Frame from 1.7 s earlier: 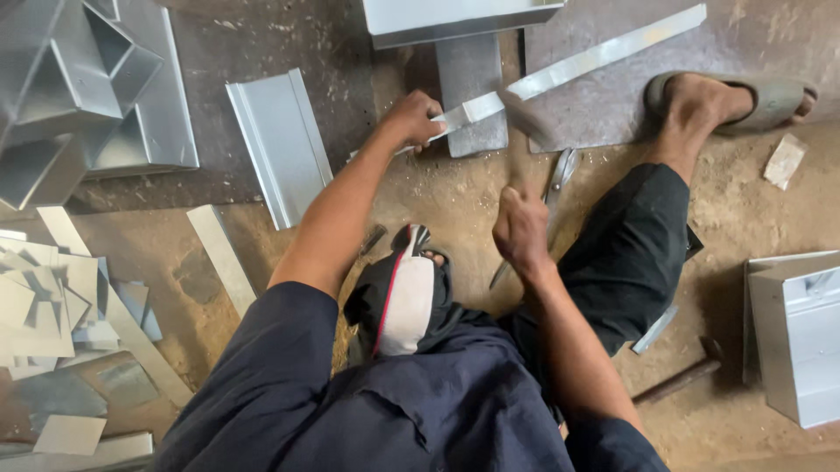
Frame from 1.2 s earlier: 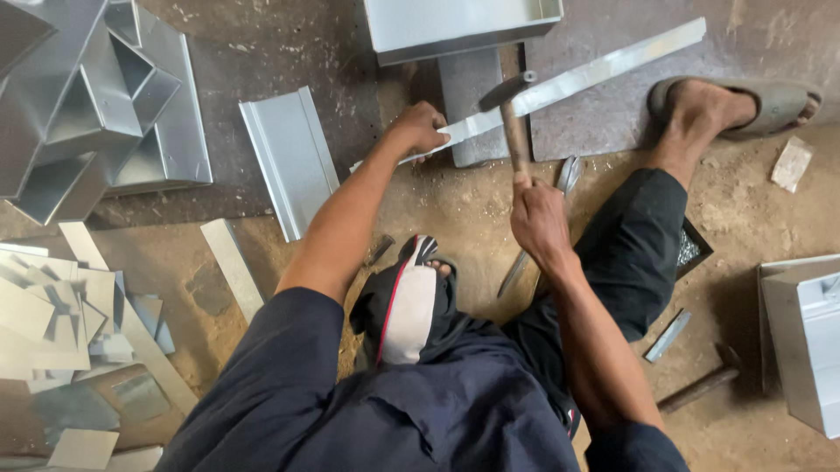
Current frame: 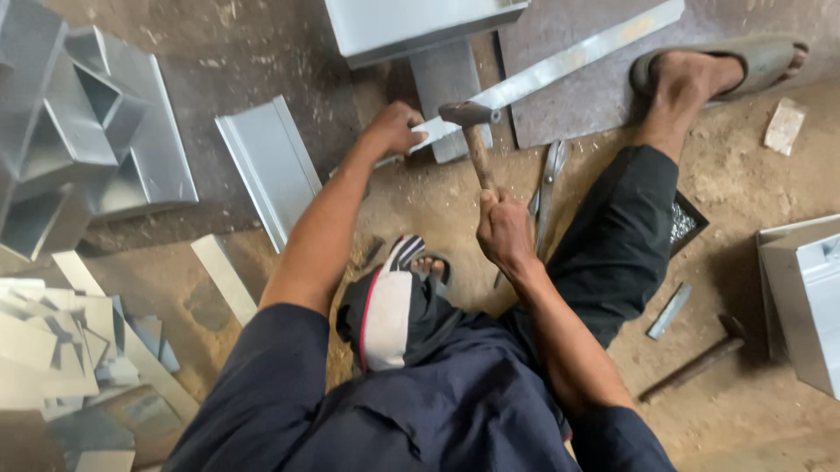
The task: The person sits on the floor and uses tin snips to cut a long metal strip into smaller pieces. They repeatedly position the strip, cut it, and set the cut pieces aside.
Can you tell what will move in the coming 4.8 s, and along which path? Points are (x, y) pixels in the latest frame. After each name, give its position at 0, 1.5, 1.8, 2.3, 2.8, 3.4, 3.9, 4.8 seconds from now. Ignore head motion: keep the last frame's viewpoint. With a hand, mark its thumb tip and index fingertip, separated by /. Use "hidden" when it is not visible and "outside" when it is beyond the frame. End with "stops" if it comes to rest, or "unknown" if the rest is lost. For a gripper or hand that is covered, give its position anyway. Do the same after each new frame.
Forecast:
light wooden-handled hammer: (478, 153) (494, 205) stops
long tin snips: (545, 197) (534, 209) (547, 206) (564, 185) (464, 195) (453, 185) stops
long metal strips: (525, 83) (513, 95) (518, 94) (524, 93) (510, 87) (493, 89) (502, 76) (497, 87)
left hand: (431, 136)/(429, 130) (430, 124)/(415, 110) (430, 125)/(417, 109) (435, 130)/(424, 115) (429, 131)/(420, 117) (423, 137)/(413, 121) (420, 142)/(409, 126) (419, 148)/(419, 127)
right hand: (486, 188)/(490, 200) (510, 239)/(523, 245) (526, 226)/(529, 229) (512, 228)/(503, 249) (470, 253)/(463, 244) (462, 225)/(451, 222) (453, 231)/(454, 237) (451, 219)/(447, 228)

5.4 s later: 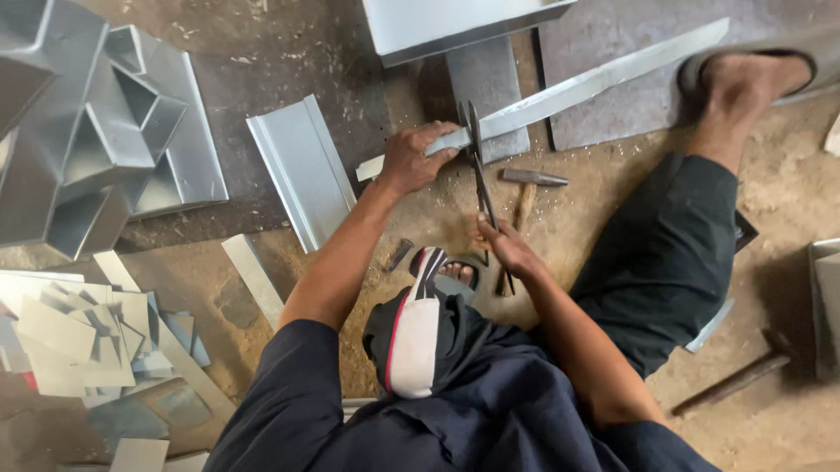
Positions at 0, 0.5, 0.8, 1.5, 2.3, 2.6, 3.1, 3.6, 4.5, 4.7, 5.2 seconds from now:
long tin snips: (482, 187) (485, 189) (488, 178) (490, 178) (511, 240) (541, 197) (577, 206) (587, 206) stops
long metal strips: (547, 101) (546, 97) (527, 116) (527, 116) (527, 116) (601, 94) (598, 94) (540, 101) (518, 106) (504, 117) (460, 132)
short cut metal strip: hidden hidden (368, 124) (272, 231) (280, 230) stops
left hand: (455, 152)/(458, 129) (458, 161)/(462, 137) (378, 139)/(364, 111) (255, 191)/(243, 187) (559, 139)/(561, 124) (453, 155)/(446, 140) (463, 144)/(438, 147) (367, 173)/(351, 169) (409, 154)/(399, 151) (416, 154)/(414, 159) (354, 158)/(352, 157)
right hand: (483, 216)/(470, 221) (480, 222)/(486, 235) (481, 214)/(491, 228) (479, 207)/(495, 226) (497, 229)/(497, 252) (518, 226)/(513, 259) (546, 226)/(541, 247) (520, 144)/(529, 128) (482, 135)/(481, 129) (481, 137)/(479, 128) (483, 142)/(477, 126)

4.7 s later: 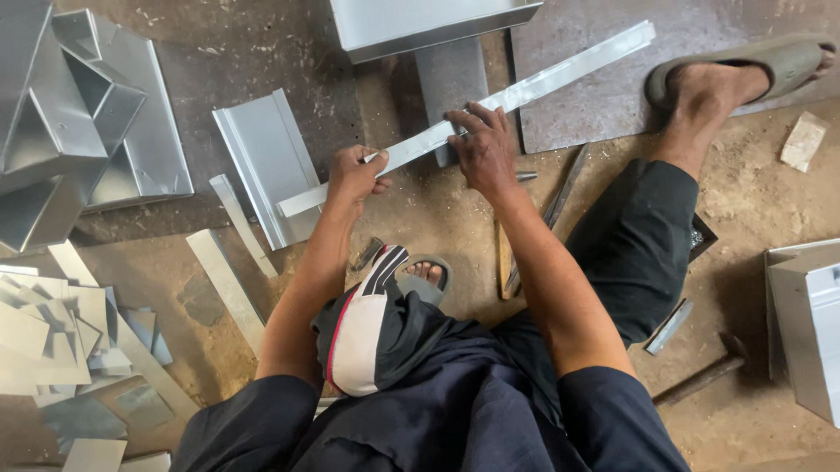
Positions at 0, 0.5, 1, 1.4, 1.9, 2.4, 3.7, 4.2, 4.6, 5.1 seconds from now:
long tin snips: (558, 206) (558, 206) (558, 206) (558, 206) (558, 209) (555, 215) (472, 192) (468, 196) (470, 189) (464, 197)
long metal strips: (472, 118) (429, 131) (430, 132) (431, 132) (426, 134) (431, 130) (434, 133) (448, 133) (447, 133) (456, 141)
left hand: (387, 152)/(386, 157) (324, 154)/(323, 153) (371, 178)/(343, 154) (434, 146)/(411, 128) (438, 149)/(419, 129) (440, 140)/(432, 121) (438, 147)/(435, 122) (436, 153)/(434, 127) (437, 151)/(435, 123) (433, 164)/(430, 140)
right hand: (452, 137)/(449, 128) (453, 142)/(447, 126) (455, 144)/(442, 125) (460, 160)/(452, 157) (495, 239)/(513, 234) (536, 221)/(533, 227) (474, 230)/(464, 226) (469, 238)/(466, 250) (473, 227)/(459, 222) (468, 240)/(466, 253)

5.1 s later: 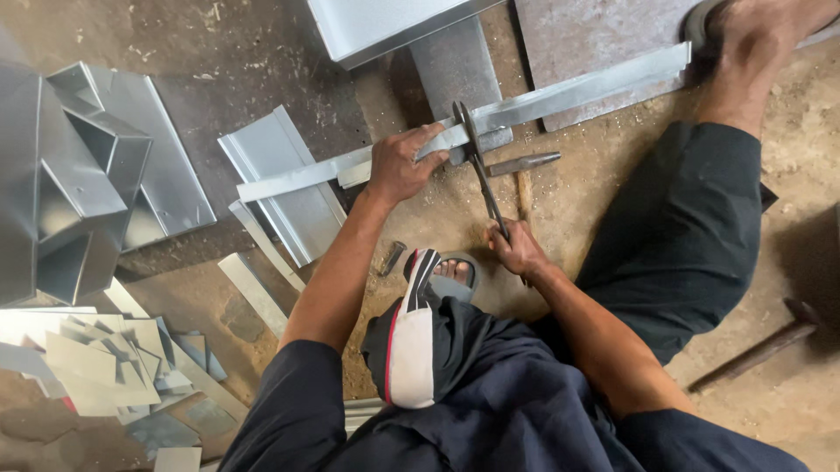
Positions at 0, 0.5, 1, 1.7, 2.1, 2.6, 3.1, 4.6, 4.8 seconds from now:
long tin snips: (483, 184) (483, 175) (485, 163) (491, 164) (489, 164) (491, 168) (504, 194) (564, 218) (564, 218)
long metal strips: (466, 131) (456, 128) (441, 130) (441, 130) (441, 130) (426, 134) (443, 124) (613, 41) (562, 72)
short cut metal strip: hidden hidden (374, 178) (243, 286) (260, 239) (261, 248) stops
left hand: (445, 157)/(438, 131) (446, 148)/(439, 120) (422, 173)/(409, 142) (225, 252)/(206, 262) (256, 214)/(214, 223) (428, 163)/(404, 114) (406, 159)/(381, 143) (431, 168)/(398, 164) (437, 125)/(417, 138)
right hand: (492, 228)/(492, 240) (488, 203)/(480, 213) (485, 208)/(495, 217) (486, 198)/(501, 215) (488, 203)/(495, 212) (496, 209)/(505, 223) (522, 249)/(535, 262) (627, 35)/(648, 35) (579, 104)/(582, 114)

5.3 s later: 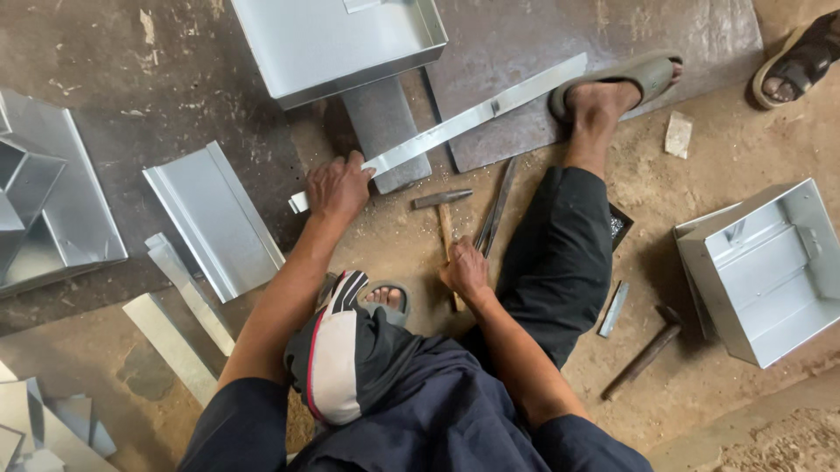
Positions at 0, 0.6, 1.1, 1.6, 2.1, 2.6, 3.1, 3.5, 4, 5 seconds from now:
long tin snips: (495, 216) (492, 232) (435, 229) (407, 229) (403, 222) (400, 223) (398, 218) (399, 220) (403, 216) (411, 216)
long metal strips: (446, 130) (448, 126) (431, 129) (423, 124) (429, 138) (426, 145) (439, 137) (425, 148) (430, 139) (467, 151)
left hand: (373, 169)/(356, 166) (375, 177)/(361, 163) (355, 176)/(346, 160) (342, 180)/(335, 163) (345, 190)/(338, 170) (346, 200)/(338, 179) (348, 203)/(339, 181) (348, 206)/(342, 183) (352, 200)/(346, 179) (152, 290)/(148, 280)
right hand: (448, 257)/(454, 248) (476, 245)/(475, 247) (441, 271)/(437, 272) (424, 273)/(415, 271) (418, 257)/(411, 258) (418, 267)/(416, 274) (411, 256)/(414, 264) (410, 260)/(418, 266) (410, 247)/(416, 256) (415, 253)/(427, 278)

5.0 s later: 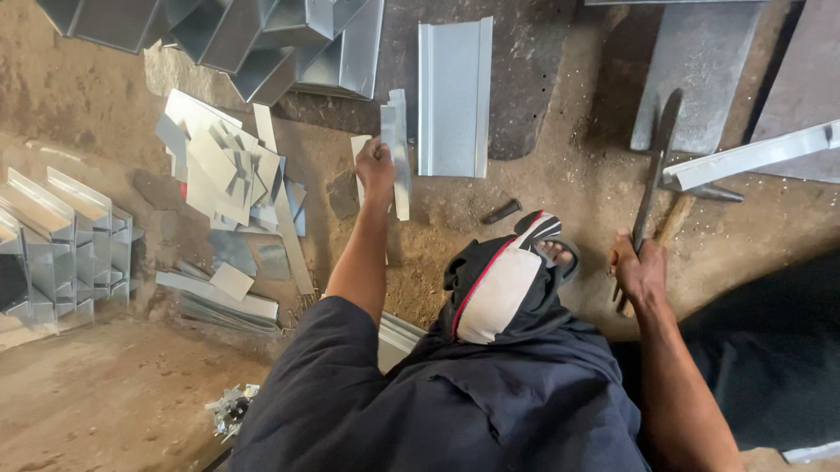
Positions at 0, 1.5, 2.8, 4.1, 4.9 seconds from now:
long tin snips: (650, 190) (760, 246) (760, 246) (760, 246) (811, 246)
long metal strips: (787, 147) outside (808, 221) (727, 157) (682, 91)
left hand: (384, 138)/(385, 128) (632, 122)/(650, 97) (743, 207)/outside (621, 166)/(606, 136) (634, 104)/(616, 81)
right hand: (621, 229)/(614, 261) (749, 151)/(739, 176) (740, 398)/(744, 395) (769, 245)/(764, 250) (707, 264)/(684, 275)

